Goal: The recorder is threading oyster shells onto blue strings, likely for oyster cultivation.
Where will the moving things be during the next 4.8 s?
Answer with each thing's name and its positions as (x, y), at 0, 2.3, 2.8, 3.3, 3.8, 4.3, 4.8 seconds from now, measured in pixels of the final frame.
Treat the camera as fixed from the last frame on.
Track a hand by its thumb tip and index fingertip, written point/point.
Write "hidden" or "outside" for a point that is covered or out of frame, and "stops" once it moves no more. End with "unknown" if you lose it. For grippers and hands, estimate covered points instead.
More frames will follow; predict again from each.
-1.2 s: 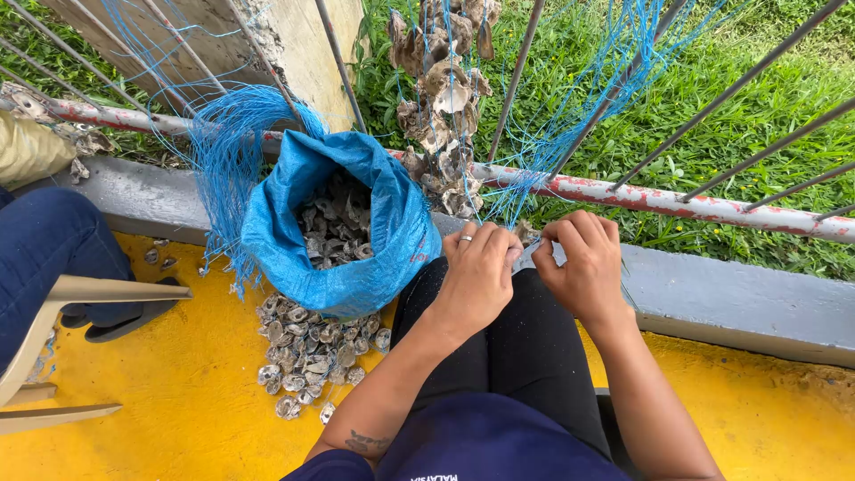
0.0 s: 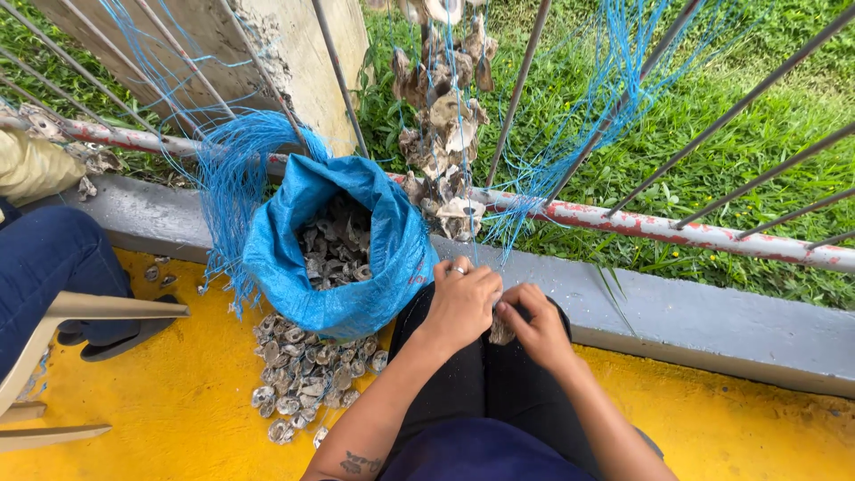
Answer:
single blue string: hidden outside outside outside (458, 219) (547, 326) (562, 347)
left hand: (496, 293)/(496, 292) outside outside (170, 228)/(181, 218) (475, 319)/(469, 319) (497, 327)/(486, 324) (353, 242)/(355, 235)

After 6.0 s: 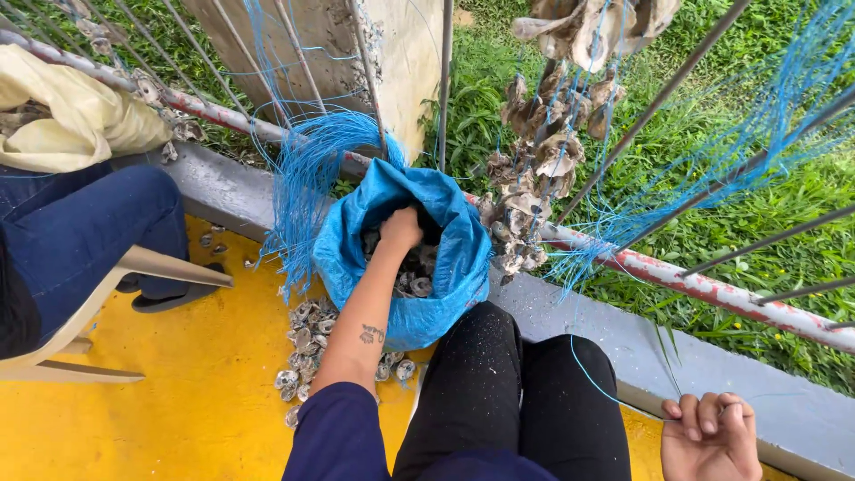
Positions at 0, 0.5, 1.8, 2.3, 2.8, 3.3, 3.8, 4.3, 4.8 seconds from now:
round cream oyster shell: hidden hidden hidden (410, 236) (410, 193) (385, 215) (371, 223) stops
left hand: (415, 229)/(413, 214) (393, 220)/(384, 204) (445, 254)/(444, 230) (411, 241)/(412, 228) (390, 197)/(387, 190) (383, 222)/(374, 207) (417, 246)/(416, 242) (418, 247)/(417, 241) (431, 281)/(434, 264)
right hand: (737, 410)/(725, 415) (732, 398)/(717, 404) (729, 394)/(718, 399) (721, 389)/(710, 393) (718, 392)/(706, 395) (717, 397)/(706, 401) (719, 397)/(706, 402) (721, 393)/(708, 397) (713, 392)/(700, 391)

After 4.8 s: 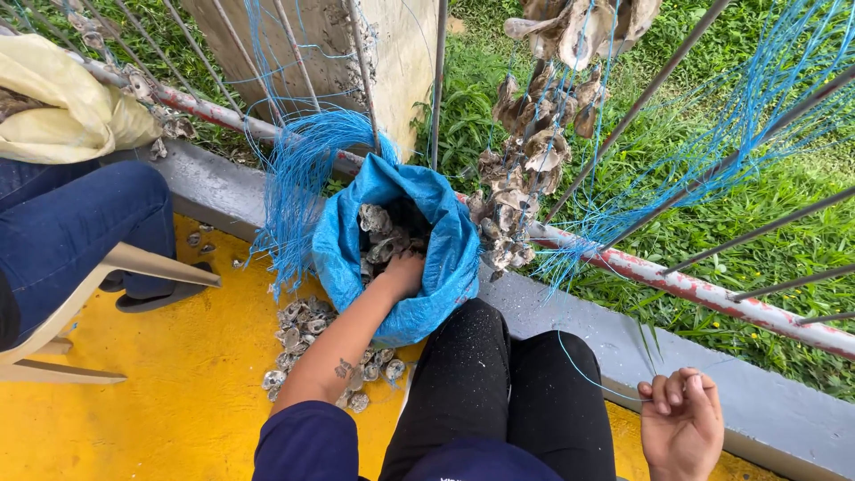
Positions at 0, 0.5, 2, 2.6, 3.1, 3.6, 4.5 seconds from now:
oval pale oyster shell: hidden hidden (457, 191) (484, 203) (507, 203) (544, 227) (587, 254)
single blue string: (580, 371) (578, 371) (553, 250) (532, 217) (552, 208) (581, 212) (591, 246)
left hand: (423, 279)/(427, 263) (416, 270)/(418, 261) (445, 221)/(427, 204) (466, 240)/(451, 225) (486, 240)/(471, 228) (507, 252)/(523, 257) (580, 275)/(568, 216)
right hand: (696, 380)/(684, 379) (692, 380)/(683, 377) (573, 253)/(566, 247) (550, 231)/(546, 225) (570, 223)/(566, 216) (585, 223)/(595, 192) (624, 232)/(598, 225)

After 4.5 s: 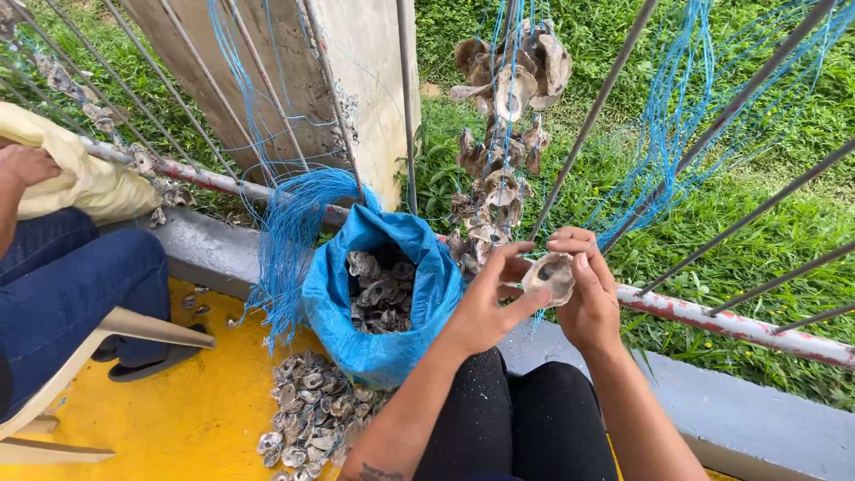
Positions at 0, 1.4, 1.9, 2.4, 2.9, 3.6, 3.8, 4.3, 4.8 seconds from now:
oval pale oyster shell: (550, 279) (505, 184) (474, 77) (484, 77) (486, 70) (471, 50) (470, 50) (479, 52) (487, 57)
single blue string: (553, 271) hidden hidden (597, 309) outside outside (517, 9) (514, 11) (505, 20)
left hand: (546, 298)/(530, 247) (507, 194)/(505, 165) (476, 71)/(473, 29) (488, 72)/(484, 52) (493, 67)/(491, 46) (476, 46)/(472, 23) (480, 44)/(474, 17) (488, 50)/(485, 29) (493, 56)/(492, 39)

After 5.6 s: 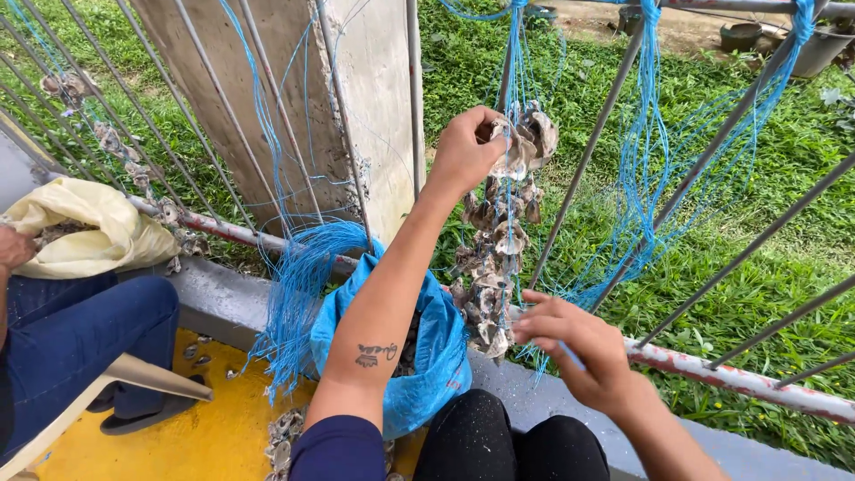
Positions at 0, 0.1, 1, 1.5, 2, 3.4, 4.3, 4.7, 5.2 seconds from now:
oval pale oyster shell: (505, 147) (508, 147) (505, 148) (499, 142) (495, 152) (471, 163) stops
round beige oyster shell with a hole: hidden hidden hidden hidden hidden hidden (390, 300) (423, 297) (485, 290)
single blue string: (509, 254) (510, 256) (479, 316) (468, 330) (471, 327) (502, 339) (463, 274) (529, 353) (536, 293)
left hand: (505, 139)/(503, 127) (506, 139)/(502, 125) (509, 136)/(507, 128) (499, 128)/(500, 114) (493, 144)/(501, 126) (416, 316)/(408, 307) (381, 306)/(369, 298) (413, 309)/(401, 297) (472, 301)/(459, 284)
right hand: (534, 343)/(519, 331) (549, 340)/(533, 328) (476, 441)/(469, 427) outside/(455, 475) outside outside/(521, 473) (547, 408)/(538, 401) (552, 366)/(549, 356) (558, 297)/(562, 295)

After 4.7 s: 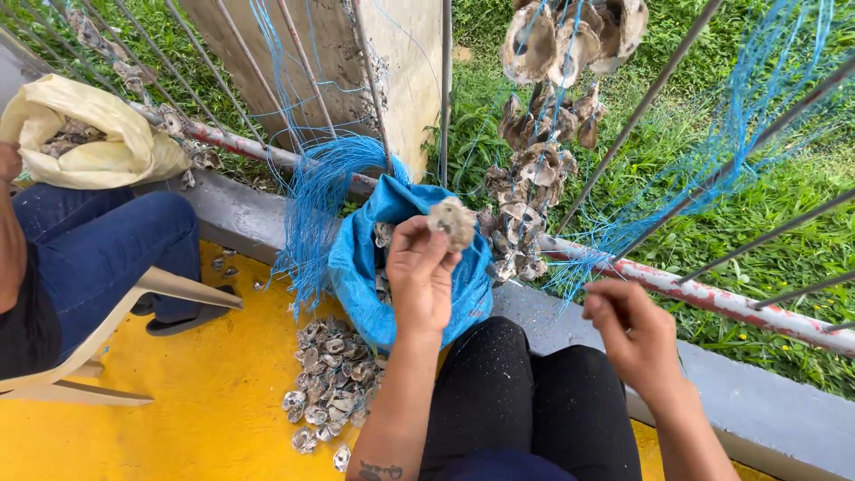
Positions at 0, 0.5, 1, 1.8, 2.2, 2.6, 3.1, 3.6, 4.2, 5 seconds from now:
round beige oyster shell with a hole: (452, 223) (528, 218) (533, 229) (544, 242) (542, 264) (531, 257) (484, 213) (499, 143) (509, 135) (500, 138)
single blue string: (568, 287) (588, 223) (560, 217) (461, 129) (460, 120) (604, 300) (569, 317) (560, 320) (566, 318) (554, 312)
left hand: (439, 236)/(425, 223) (511, 230)/(496, 210) (513, 237)/(501, 216) (540, 255)/(529, 227) (565, 269)/(554, 243) (540, 259)/(534, 249) (487, 212)/(481, 202) (510, 146)/(504, 127) (520, 135)/(513, 125) (508, 139)/(501, 131)
right hand: (593, 303)/(591, 292) (615, 229)/(621, 226) (579, 218)/(586, 214) (556, 239)/(554, 228) (554, 274)/(550, 263) (714, 355)/(698, 343) (714, 397)/(699, 394) (635, 426)/(617, 428) (626, 431)/(614, 434) (615, 439)/(600, 442)

